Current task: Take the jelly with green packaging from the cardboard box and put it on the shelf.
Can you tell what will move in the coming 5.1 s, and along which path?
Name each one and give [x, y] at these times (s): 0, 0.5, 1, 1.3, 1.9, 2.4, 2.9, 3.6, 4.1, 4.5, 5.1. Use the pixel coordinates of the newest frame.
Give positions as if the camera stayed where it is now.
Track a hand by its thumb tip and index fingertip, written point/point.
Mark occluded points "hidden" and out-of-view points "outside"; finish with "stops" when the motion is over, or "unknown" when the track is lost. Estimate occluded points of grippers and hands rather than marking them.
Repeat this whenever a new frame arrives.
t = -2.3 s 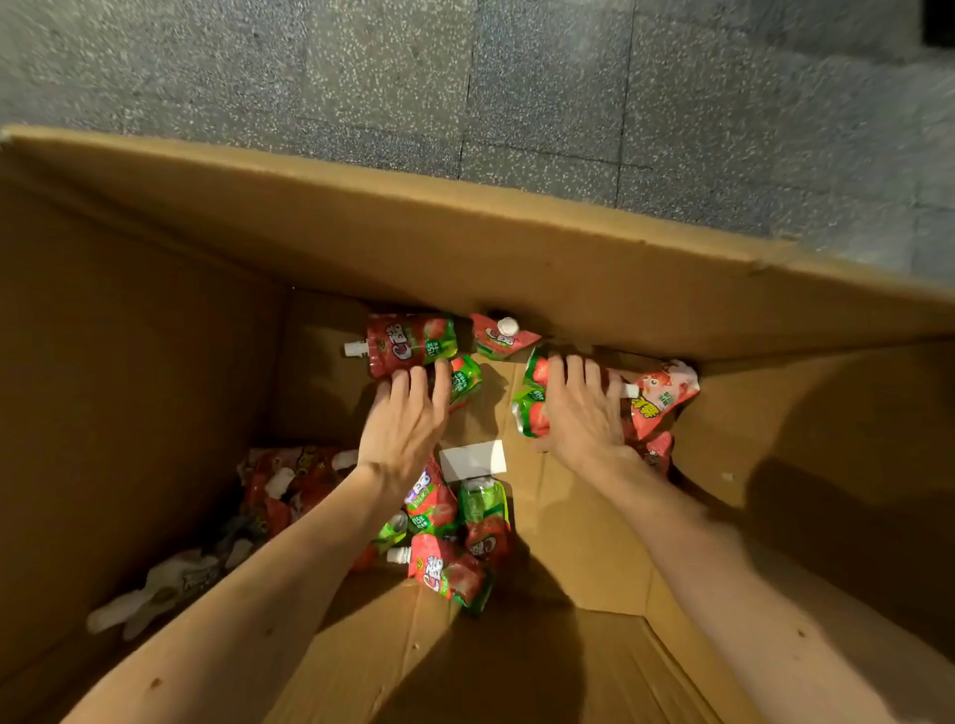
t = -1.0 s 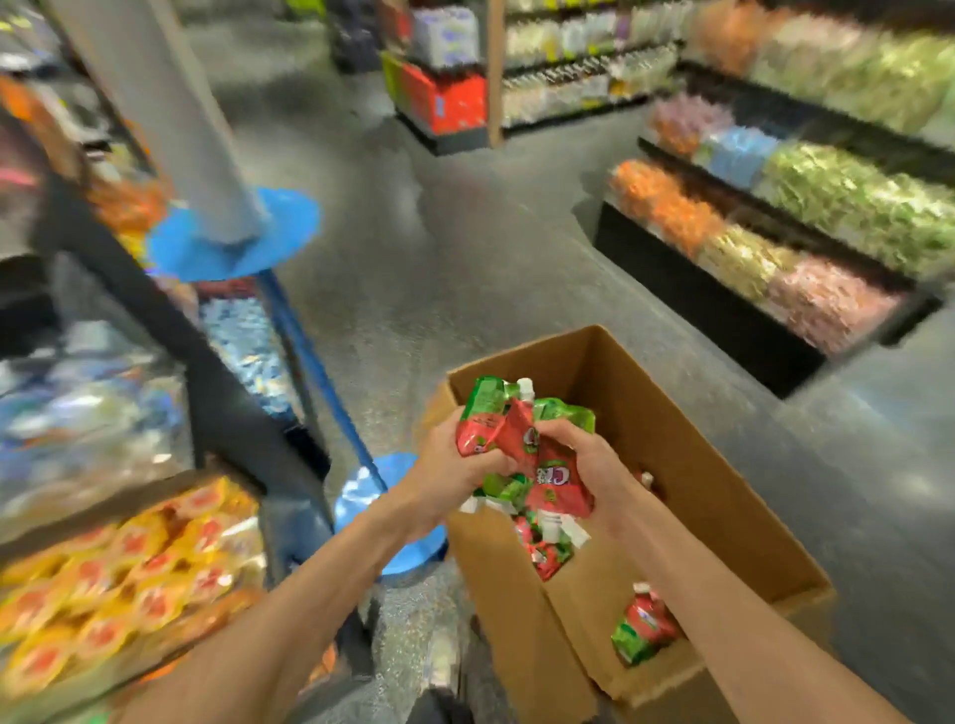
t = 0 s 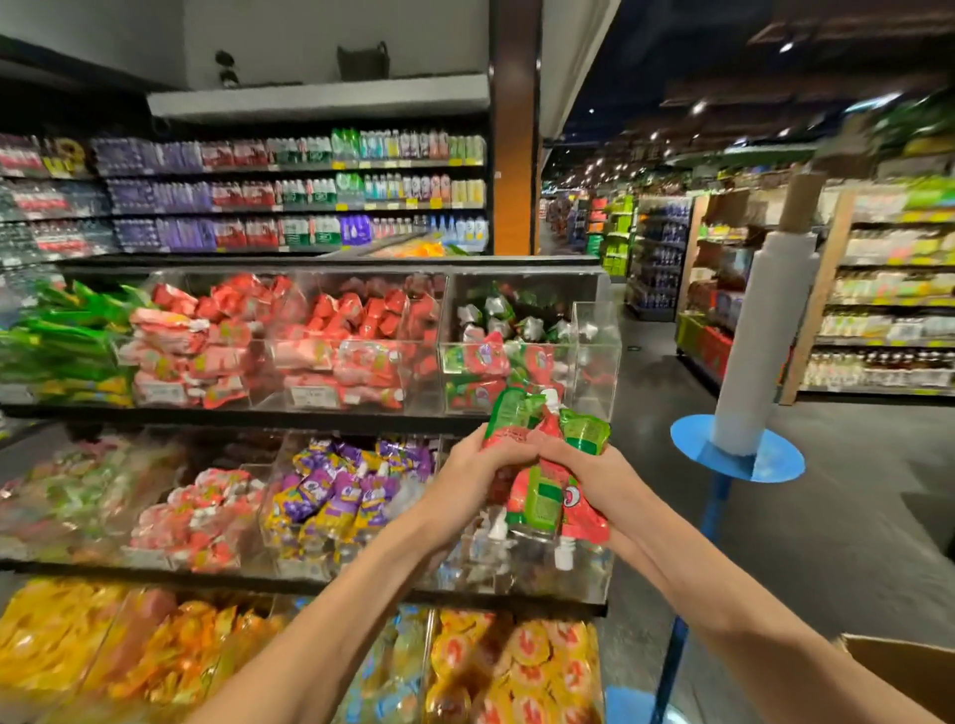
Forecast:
red and green jelly pouch: [510, 421] [549, 352] [558, 266] [549, 296] hidden hidden hidden hidden hidden hidden hidden
red and green jelly pouch: [540, 478] [583, 359] [608, 287] [606, 296] [594, 300] [583, 276] [566, 287] hidden hidden hidden hidden
red and green jelly pouch: [588, 434] [618, 322] [649, 259] [643, 265] [633, 271] [625, 263] [654, 272] [645, 280] [563, 280] [532, 275] [540, 309]
red and green jelly pouch: [579, 496] [615, 365] [638, 295] [634, 302] [622, 304] [609, 295] [631, 299] [627, 308] [588, 297] [603, 288] [607, 298]
left hand: [536, 450]/[542, 447] [569, 319]/[563, 342] [565, 277]/[553, 257] [535, 306]/[555, 293] [526, 301]/[536, 298] [580, 294]/[580, 261] [560, 301]/[563, 276] [553, 306]/[592, 286] [563, 277]/[568, 268] [517, 287]/[531, 270] [510, 307]/[532, 304]
right hand: [526, 443]/[519, 436] [575, 334]/[565, 332] [608, 265]/[606, 266] [603, 274]/[602, 276] [595, 277]/[593, 280] [589, 254]/[574, 270] [621, 268]/[618, 275] [613, 287]/[607, 292] [570, 282]/[561, 283] [587, 271]/[581, 260] [592, 277]/[588, 269]

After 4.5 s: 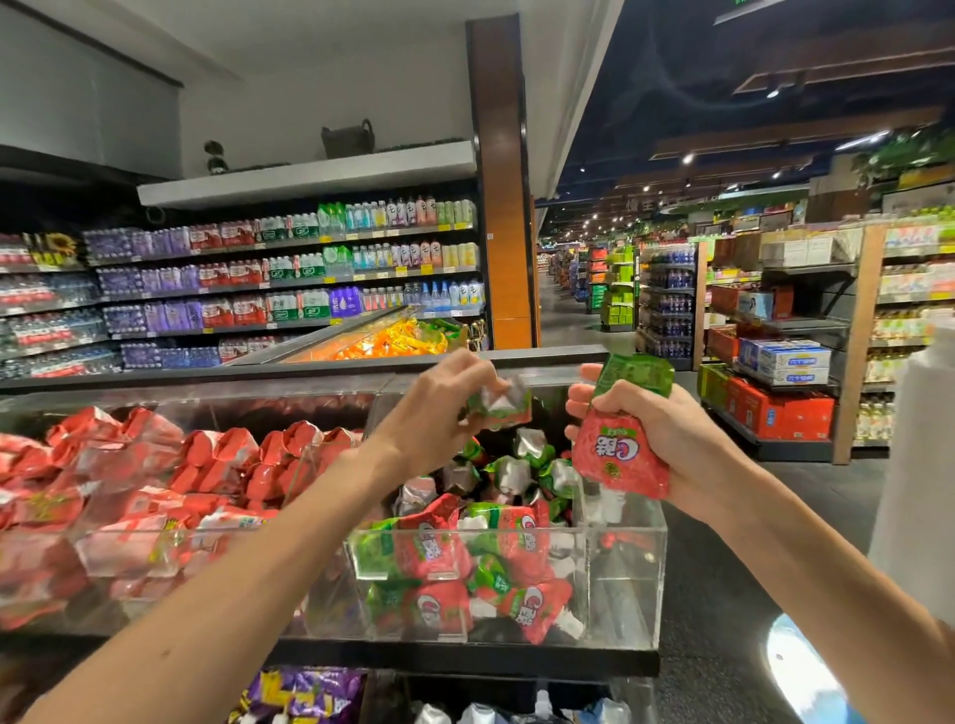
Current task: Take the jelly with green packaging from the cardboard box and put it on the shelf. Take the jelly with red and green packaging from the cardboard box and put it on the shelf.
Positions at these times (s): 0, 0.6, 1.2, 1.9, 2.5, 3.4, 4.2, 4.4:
red and green jelly pouch: [500, 403] [523, 442] hidden hidden hidden hidden hidden hidden
red and green jelly pouch: [622, 433] [632, 451] [613, 465] [481, 432] [456, 474] hidden hidden hidden
left hand: [477, 422]/[497, 396] [476, 439]/[508, 436] [474, 454]/[480, 456] [477, 458]/[480, 386] [394, 482]/[427, 475] outside outside outside
right hand: [590, 404]/[578, 381] [600, 412]/[592, 397] [581, 424]/[577, 417] [456, 405]/[494, 376] [451, 486]/[499, 500] outside outside outside

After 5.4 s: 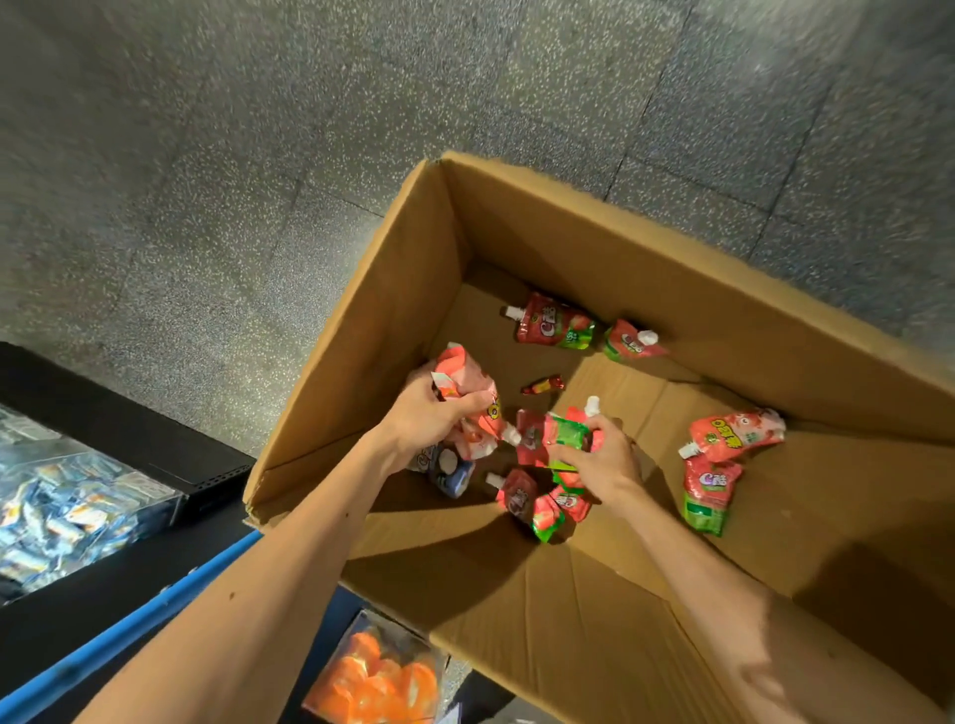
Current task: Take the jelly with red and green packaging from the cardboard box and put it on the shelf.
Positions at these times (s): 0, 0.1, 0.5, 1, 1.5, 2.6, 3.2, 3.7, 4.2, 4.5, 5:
pink peach jelly pouch: [470, 391] [474, 400] [422, 556] hidden hidden hidden hidden hidden hidden hidden hidden
pink peach jelly pouch: [470, 439] [477, 454] [423, 680] hidden hidden hidden hidden hidden hidden hidden hidden
red and green jelly pouch: [571, 437] [579, 430] [588, 473] hidden hidden hidden hidden hidden hidden hidden hidden
red and green jelly pouch: [567, 470] [583, 478] [568, 572] hidden hidden hidden hidden hidden hidden hidden hidden
left hand: [490, 399]/[483, 401] [495, 407]/[486, 406] [451, 583]/[438, 553] unknown
right hand: [548, 449]/[575, 430] [570, 443]/[598, 430] [606, 537]/[599, 465] unknown

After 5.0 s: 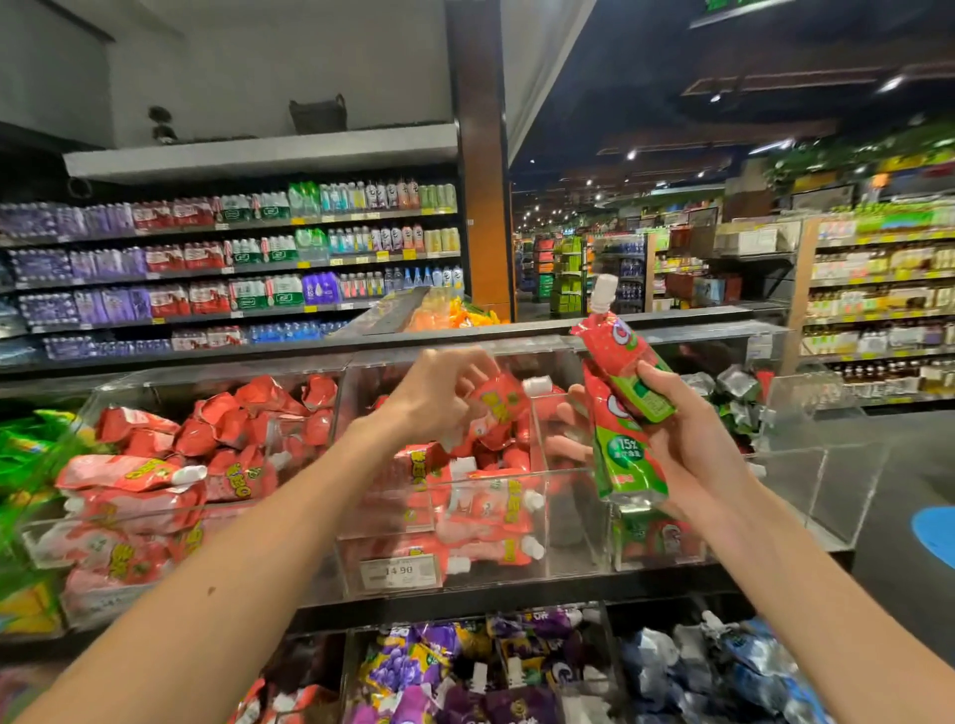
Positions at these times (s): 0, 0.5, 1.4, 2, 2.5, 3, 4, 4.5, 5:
pink peach jelly pouch: [495, 406] [499, 451] hidden hidden hidden hidden hidden hidden hidden
red and green jelly pouch: [624, 364] [621, 378] [560, 379] [764, 391] [699, 368] [660, 371] hidden hidden hidden
red and green jelly pouch: [621, 443] [625, 459] [530, 442] [632, 405] [650, 369] [620, 370] hidden hidden hidden
left hand: [480, 414]/[496, 381] [496, 441]/[509, 431] [559, 467]/[530, 426] [621, 434]/[602, 392] [627, 396]/[652, 348] [619, 388]/[618, 366] outside outside outside
right hand: [630, 373]/[581, 363] [627, 383]/[589, 381] [556, 389]/[535, 392] [752, 416]/[774, 400] [743, 389]/[725, 374] [674, 384]/[668, 363] outside outside outside

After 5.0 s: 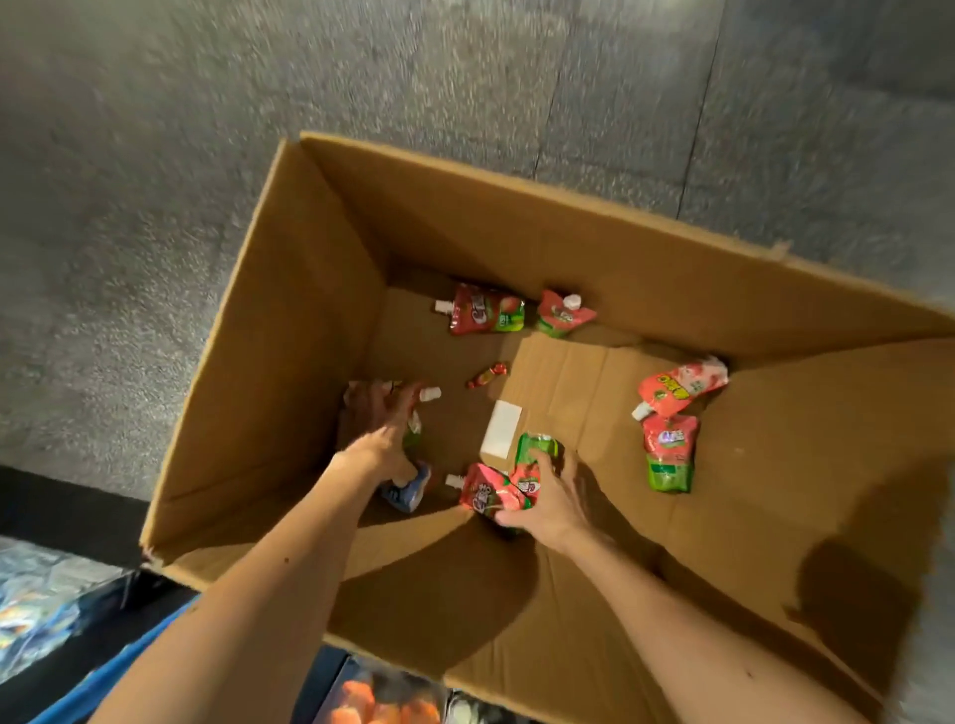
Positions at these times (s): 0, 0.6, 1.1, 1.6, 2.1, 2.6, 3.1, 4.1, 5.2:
pink peach jelly pouch: [380, 397] [386, 405] [383, 383] [204, 648] hidden hidden hidden hidden hidden
red and green jelly pouch: hidden [405, 428] [424, 404] [356, 666] hidden hidden hidden hidden hidden
red and green jelly pouch: [531, 463] [513, 457] [565, 442] [472, 629] hidden hidden hidden hidden hidden
red and green jelly pouch: [492, 493] [497, 479] [540, 463] [536, 682] hidden hidden hidden hidden hidden
left hand: [412, 473]/[409, 383] [414, 442]/[404, 386] [414, 388]/[395, 387] [289, 664]/[273, 570] unknown
right hand: [494, 518]/[532, 450] [490, 493]/[535, 440] [526, 475]/[553, 449] [456, 663]/[352, 625] unknown

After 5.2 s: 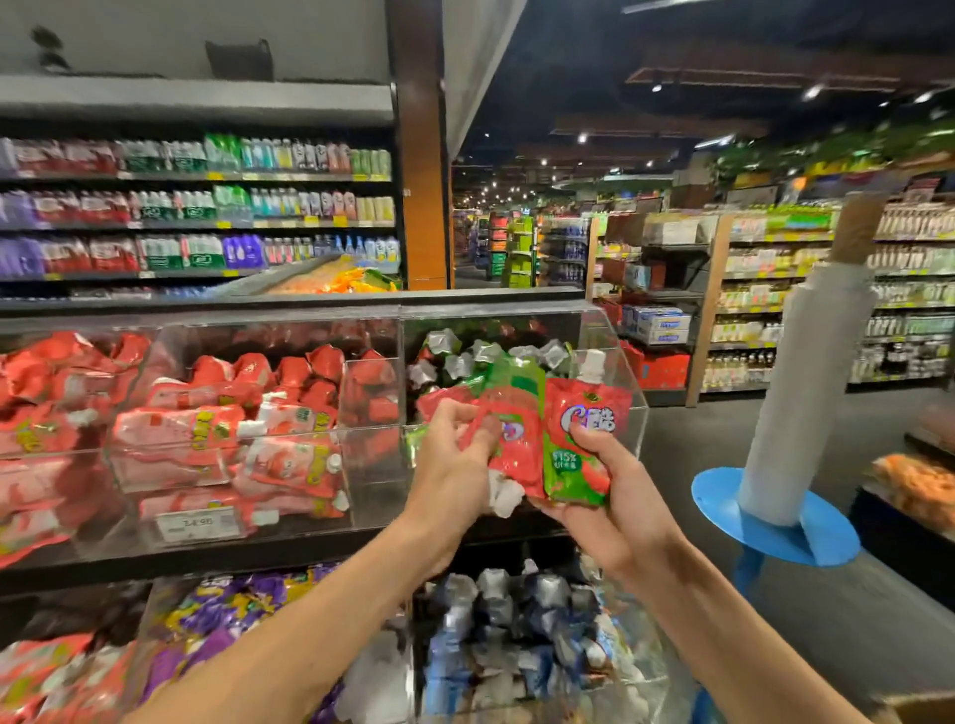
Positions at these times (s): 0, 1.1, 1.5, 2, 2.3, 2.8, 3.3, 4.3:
red and green jelly pouch: [507, 425] [540, 327] [535, 338] hidden hidden hidden hidden hidden
red and green jelly pouch: [528, 433] [654, 364] [642, 368] [612, 396] [588, 412] [590, 315] [584, 333] hidden
red and green jelly pouch: [582, 439] [701, 356] [686, 358] [650, 373] [635, 385] [707, 344] [715, 359] [558, 316]
left hand: [496, 417]/[497, 425] [524, 343]/[546, 310] [529, 346]/[531, 315] [613, 329]/[609, 379] [590, 367]/[582, 377] [566, 341]/[589, 295] [558, 346]/[579, 332] [556, 338]/[553, 317]
right hand: [564, 431]/[533, 414] [691, 349]/[662, 350] [675, 356]/[652, 352] [640, 376]/[608, 374] [618, 391]/[595, 391] [704, 338]/[666, 329] [705, 358]/[676, 352] [553, 297]/[540, 294]

